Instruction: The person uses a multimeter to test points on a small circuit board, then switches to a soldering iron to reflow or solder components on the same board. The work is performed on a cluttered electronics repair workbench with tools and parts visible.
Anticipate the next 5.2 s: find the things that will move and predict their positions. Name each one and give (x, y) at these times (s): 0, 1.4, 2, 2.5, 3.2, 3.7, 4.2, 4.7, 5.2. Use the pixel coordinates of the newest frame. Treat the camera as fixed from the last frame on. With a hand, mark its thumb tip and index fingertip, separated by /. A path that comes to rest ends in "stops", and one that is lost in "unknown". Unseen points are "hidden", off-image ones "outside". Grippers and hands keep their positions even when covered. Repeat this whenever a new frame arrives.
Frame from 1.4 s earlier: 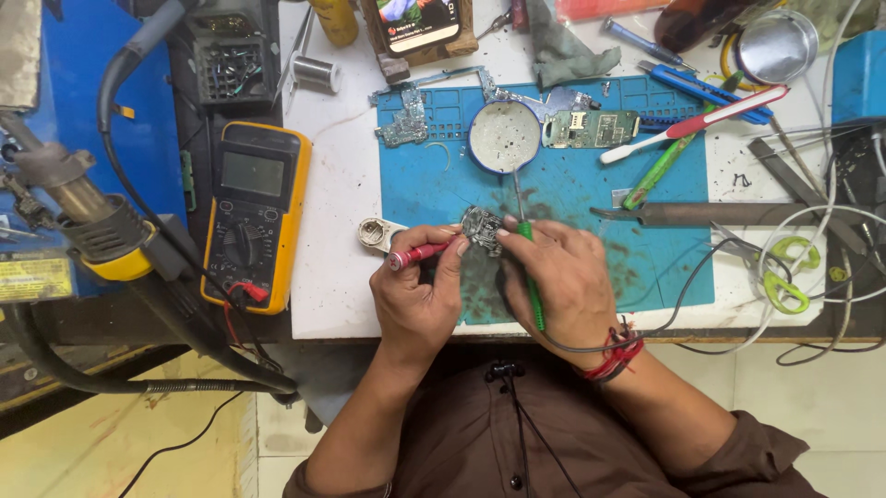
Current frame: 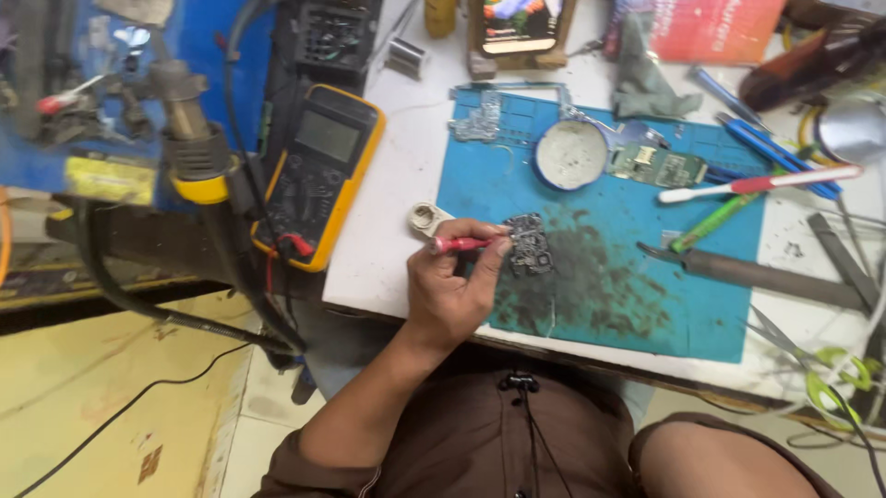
red-handled precision knife: (465, 243) (493, 251) (490, 250) (492, 252) (490, 250) (495, 251) (501, 255) (464, 321) outside
dark grey soldering iron: (251, 11) (251, 11) (251, 11) (251, 11) (251, 11) (251, 11) (251, 11) (251, 11) (537, 184)
left hand: (500, 245)/(490, 236) (522, 250)/(512, 240) (523, 249)/(513, 240) (522, 249)/(512, 239) (521, 251)/(513, 242) (533, 252)/(526, 244) (535, 257)/(526, 246) (518, 313)/(505, 303) outside
right hand: (702, 359)/(726, 334) (594, 297)/(600, 287) (591, 294)/(597, 292) (590, 294)/(596, 290) (611, 298)/(621, 292) outside outside (451, 132)/(451, 54) (518, 147)/(537, 139)

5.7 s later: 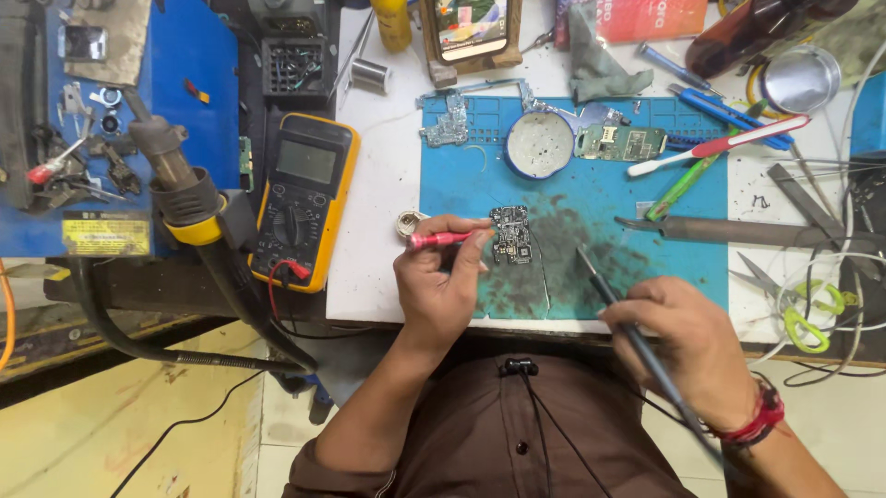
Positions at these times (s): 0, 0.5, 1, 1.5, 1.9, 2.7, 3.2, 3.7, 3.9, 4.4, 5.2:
red-handled precision knife: (443, 239) (462, 235) stops
dark grey soldering iron: (634, 336) (609, 275) (599, 280) (598, 280) (601, 285) (599, 286) (599, 288) (599, 287) (599, 288) (598, 288) (620, 281)
right hand: (627, 330)/(621, 312) (575, 256)/(579, 244) (562, 264)/(571, 258) (561, 262)/(570, 257) (564, 265)/(573, 259) (559, 265)/(567, 259) (558, 265)/(567, 260) (557, 264)/(566, 258) (556, 265)/(565, 258) (556, 265)/(565, 259) (576, 255)/(582, 250)

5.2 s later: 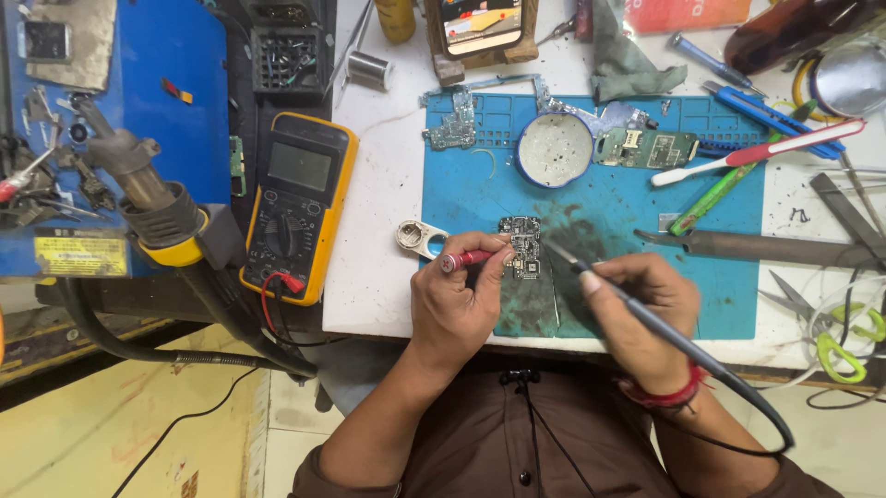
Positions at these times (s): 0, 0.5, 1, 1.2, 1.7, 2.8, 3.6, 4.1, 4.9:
dark grey soldering iron: (640, 311) (669, 324) (664, 311) (687, 325) (649, 305) (617, 310) stops
right hand: (591, 274)/(599, 268) (624, 296)/(621, 279) (620, 287)/(629, 273) (632, 285)/(642, 290) (607, 285)/(611, 265) (571, 280)/(580, 273) stops

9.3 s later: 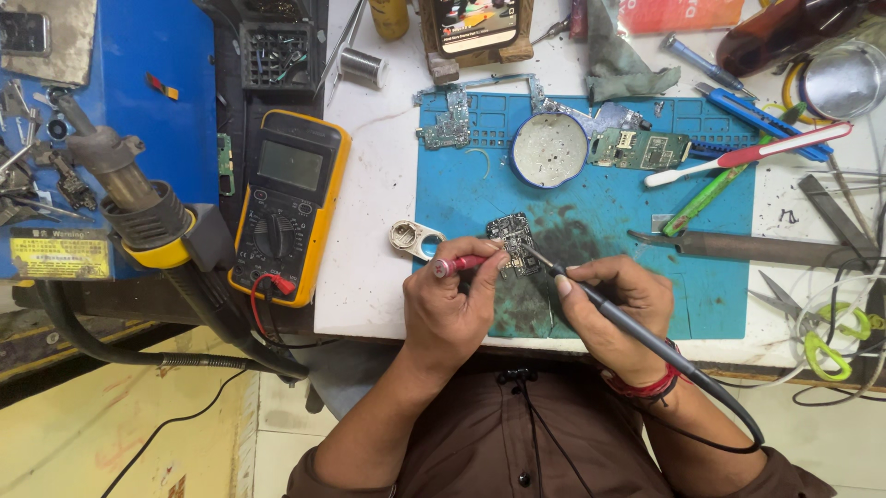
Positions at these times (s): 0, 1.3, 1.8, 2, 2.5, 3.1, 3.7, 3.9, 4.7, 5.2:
red-handled precision knife: (464, 263) (463, 261) (462, 261) (463, 261) (462, 263) (431, 260) (444, 262) (450, 262) (458, 262) (467, 265)
dark grey soldering iron: (613, 313) (609, 311) (610, 311) (609, 312) (604, 308) (556, 288) (589, 295) (601, 315) (587, 300) (603, 312)
left hand: (501, 255)/(489, 249) (499, 252)/(487, 244) (498, 252)/(486, 245) (498, 254)/(486, 246) (498, 252)/(486, 247) (474, 251)/(462, 244) (483, 253)/(473, 249) (488, 255)/(477, 253) (494, 254)/(482, 248) (501, 256)/(489, 248)
right hand: (566, 280)/(574, 273) (561, 280)/(570, 272) (561, 278)/(570, 272) (560, 281)/(568, 272) (560, 281)/(567, 272) (519, 279)/(541, 231) (555, 262)/(574, 219) (565, 285)/(576, 250) (552, 282)/(574, 245) (558, 282)/(569, 277)

